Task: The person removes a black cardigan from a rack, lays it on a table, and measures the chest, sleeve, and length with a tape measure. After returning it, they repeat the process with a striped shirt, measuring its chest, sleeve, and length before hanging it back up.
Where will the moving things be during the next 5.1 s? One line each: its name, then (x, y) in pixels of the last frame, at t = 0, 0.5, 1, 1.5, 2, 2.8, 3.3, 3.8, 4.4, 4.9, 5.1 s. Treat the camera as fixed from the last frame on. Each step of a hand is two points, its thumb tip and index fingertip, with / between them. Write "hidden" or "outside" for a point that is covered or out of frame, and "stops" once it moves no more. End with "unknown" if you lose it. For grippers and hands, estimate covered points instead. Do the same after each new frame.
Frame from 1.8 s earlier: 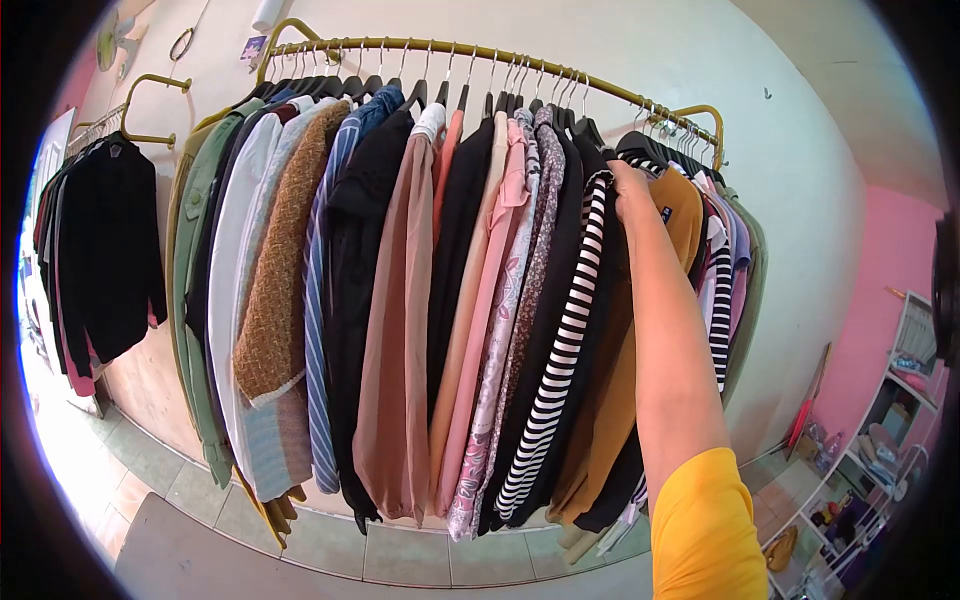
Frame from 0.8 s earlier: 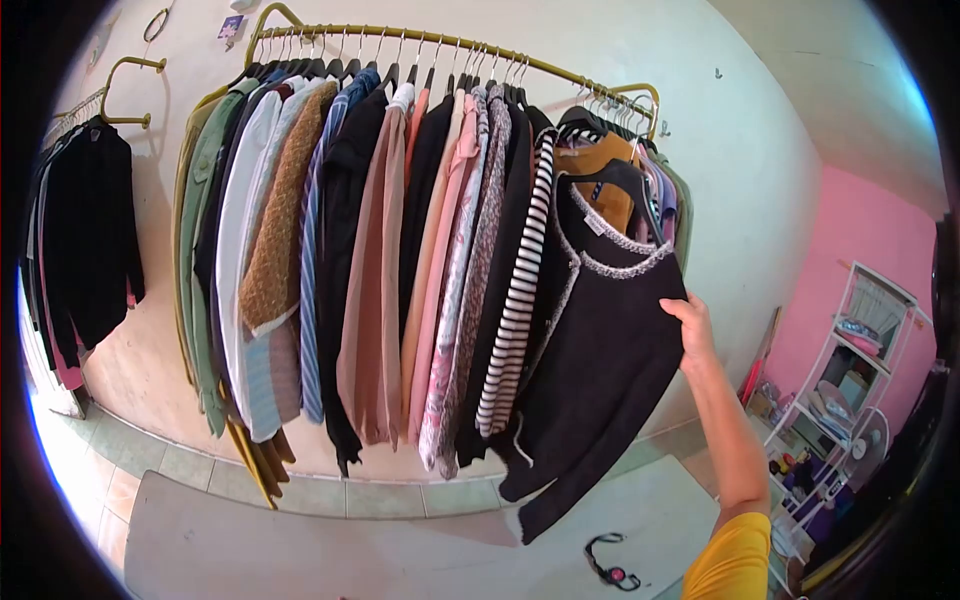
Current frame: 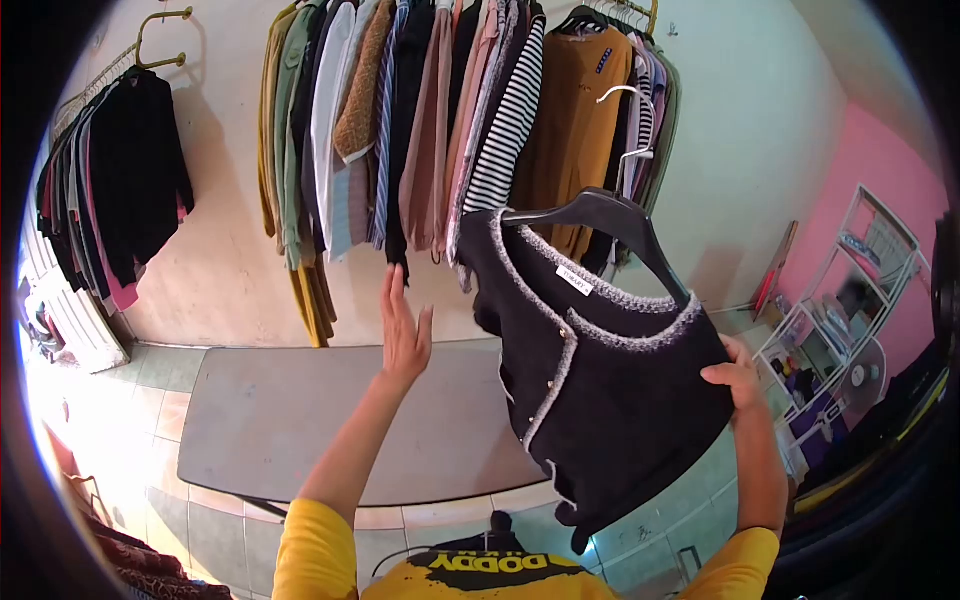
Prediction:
black cardigan on hanger: (607, 390) (546, 475) (447, 471) (459, 450) (455, 428) (453, 432) (442, 440) stops
left hand: (427, 306)/(403, 270) (389, 370)/(370, 348) (347, 396)/(325, 386) (383, 384)/(370, 370) (383, 357)/(373, 343) (315, 467)/(328, 449) (279, 461)/(270, 444) (229, 443)/(224, 437) unknown
right hand: (705, 370)/(686, 339) (711, 429)/(688, 392) (557, 404)/(570, 382) (528, 374)/(539, 361) (493, 342)/(500, 334) (567, 454)/(588, 434) (567, 456)/(582, 439) (565, 455)/(581, 438) (595, 453)/(605, 449) (601, 418)/(613, 401) (599, 419)/(607, 404)

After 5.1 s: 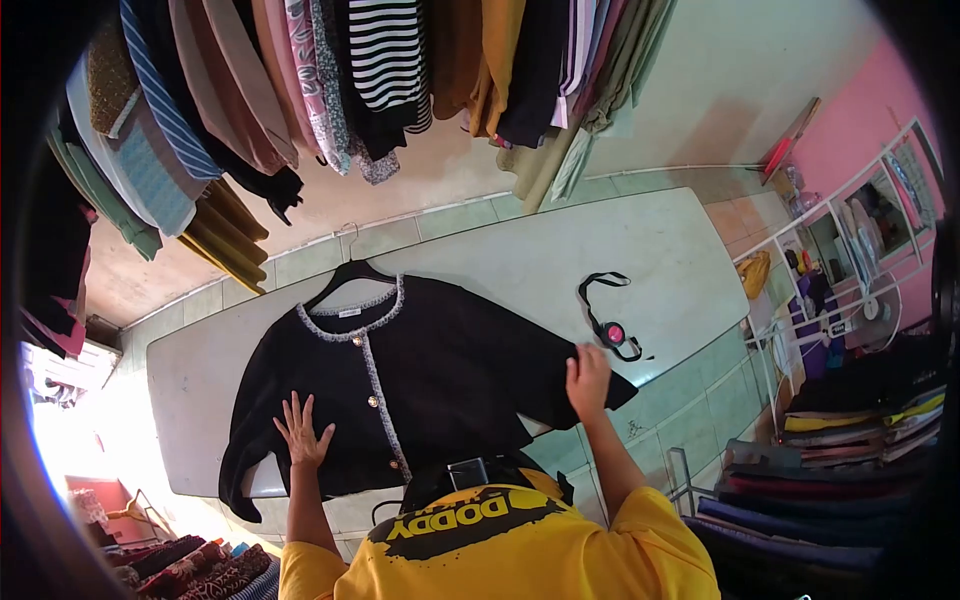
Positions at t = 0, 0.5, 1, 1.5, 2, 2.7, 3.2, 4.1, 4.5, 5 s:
retractable tape measure with black strap: (614, 333) (658, 334) (599, 366) (523, 350) (553, 366) (349, 398) (392, 331) (450, 289) stops
left hand: (334, 429)/(308, 396) (333, 426)/(307, 396) (277, 386)/(259, 368) (262, 390)/(242, 376) (238, 441)/(221, 432) (347, 400)/(352, 397) (258, 348)/(243, 352) stops
right hand: (570, 363)/(582, 341) (686, 304)/(682, 300) (573, 341)/(583, 322) (501, 342)/(514, 313) (533, 344)/(542, 336) (337, 406)/(347, 389) (401, 334)/(403, 328) (460, 290)/(463, 287) stops

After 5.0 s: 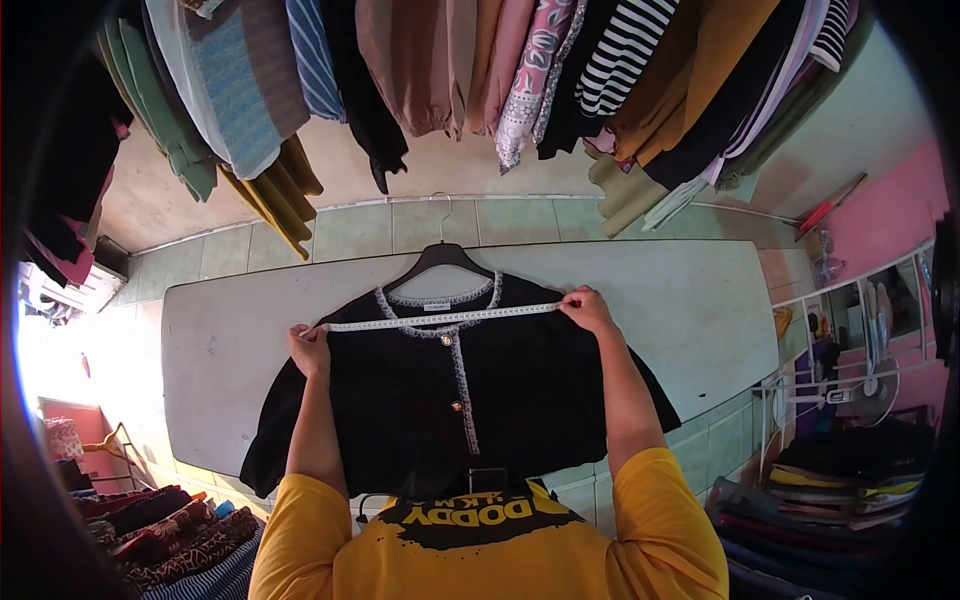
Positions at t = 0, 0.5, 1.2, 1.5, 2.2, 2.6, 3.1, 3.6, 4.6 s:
black cardigan on hanger: (459, 390) (459, 390) (459, 390) (459, 390) (495, 393) (488, 384) (481, 380) (495, 385) (495, 385)
retractable tape measure with black strap: (561, 306) (563, 303) (712, 499) (667, 468) (733, 362) (729, 381) (724, 406) (721, 411) (545, 278)
left hand: (324, 326)/(304, 328) (336, 328)/(317, 324) (422, 409)/(405, 374) (425, 403)/(405, 370) (444, 363)/(406, 349) (566, 328)/(567, 300) (559, 318)/(556, 287) (570, 324)/(566, 291) (481, 280)/(471, 281)
right hand: (560, 306)/(564, 302) (543, 312)/(552, 286) (719, 474)/(723, 468) (670, 440)/(680, 431) (726, 346)/(729, 341) (720, 372)/(723, 346) (714, 399)/(727, 371) (719, 392)/(714, 389) (549, 278)/(548, 275)

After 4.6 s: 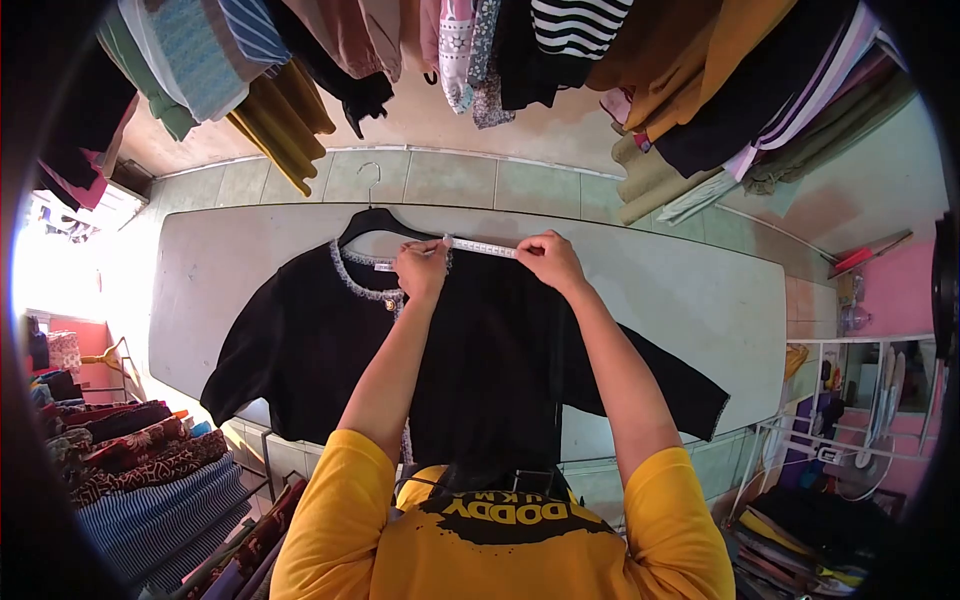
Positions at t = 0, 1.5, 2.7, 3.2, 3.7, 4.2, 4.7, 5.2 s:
retractable tape measure with black strap: (518, 253) (587, 280) (593, 416) (553, 397) (569, 414) (557, 415) stops
left hand: (445, 244)/(436, 243) (440, 243)/(426, 235) (560, 378)/(566, 373) (520, 299)/(520, 298) (519, 257)/(515, 253) (518, 255)/(513, 251) (516, 255)/(512, 249) (529, 317)/(530, 288)
right hand: (519, 254)/(520, 251) (567, 261)/(584, 239) (597, 411)/(600, 399) (553, 396)/(555, 392) (568, 411)/(568, 411) (555, 410)/(556, 410) stops

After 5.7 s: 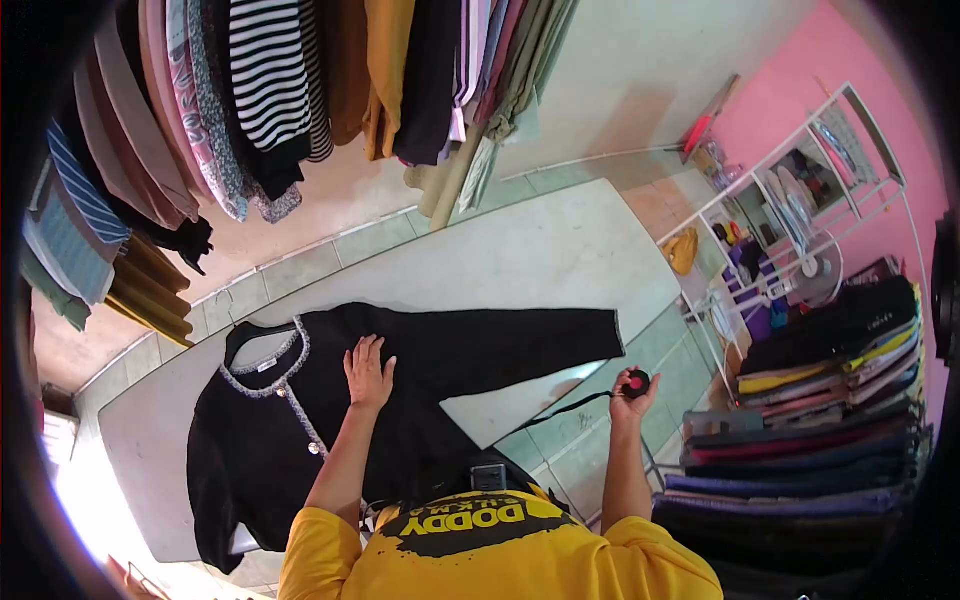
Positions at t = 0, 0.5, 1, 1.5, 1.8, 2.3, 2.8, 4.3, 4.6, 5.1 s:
black cardigan on hanger: (322, 420) (346, 416) (354, 396) (311, 434) stops
retractable tape measure with black strap: (634, 384) (601, 347) (598, 312) (605, 328) (541, 311) (510, 326) (540, 303) (615, 279) stops
left hand: (392, 360)/(380, 338) (419, 331)/(384, 306) (404, 303)/(366, 287) (395, 303)/(352, 290) (451, 313)/(438, 300) (446, 331)/(443, 332) (345, 302)/(340, 302) (330, 307)/(325, 311) stops
right hand: (657, 371)/(636, 366) (589, 332)/(599, 304) (583, 294)/(588, 272) (588, 311)/(595, 288) (540, 295)/(535, 292) (504, 330)/(507, 323) (531, 305)/(535, 301) (609, 284)/(609, 283) stops

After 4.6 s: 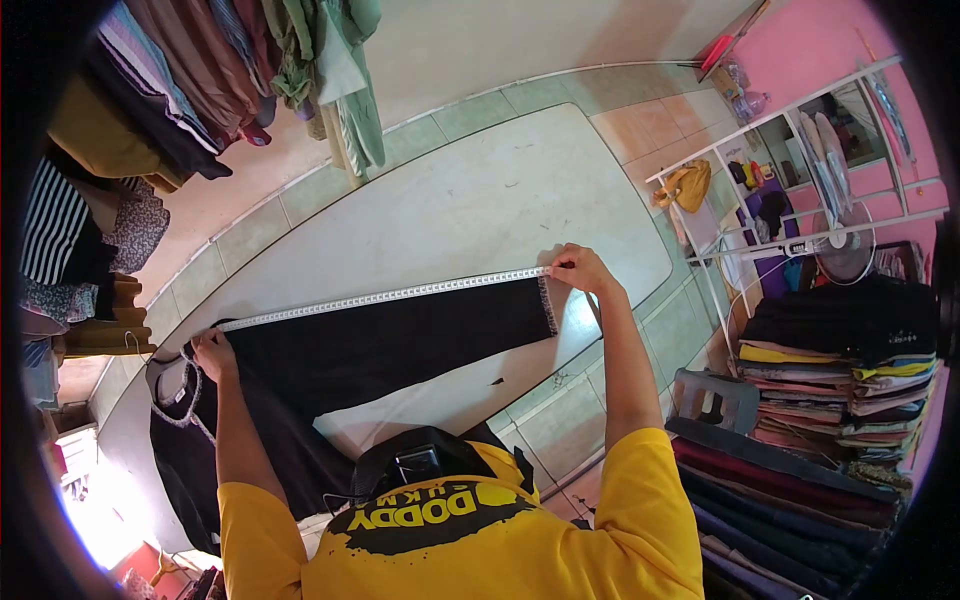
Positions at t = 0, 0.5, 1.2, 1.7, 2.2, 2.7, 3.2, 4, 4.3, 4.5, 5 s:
black cardigan on hanger: (270, 420) (270, 420) (270, 420) (243, 428) (240, 437) stops
retractable tape measure with black strap: (559, 268) (559, 269) (442, 380) (518, 368) (453, 395) (465, 382) (456, 378) (464, 394) (466, 394) (466, 393) (459, 396)
left hand: (216, 331)/(215, 333) (216, 328)/(215, 332) (407, 384)/(404, 369) (341, 394)/(367, 369) (372, 393)/(364, 379) (411, 369)/(409, 350) (418, 315)/(414, 314) (415, 299)/(410, 299) (416, 298)/(411, 299) (414, 298)/(408, 298) (307, 379)/(315, 367)
right hand: (551, 272)/(554, 269) (550, 272)/(554, 268) (429, 398)/(428, 358) (506, 372)/(508, 335) (442, 407)/(427, 374) (455, 389)/(451, 362) (445, 385)/(446, 359) (453, 403)/(455, 377) (454, 402)/(455, 376) (454, 401)/(455, 376) (449, 402)/(445, 354)

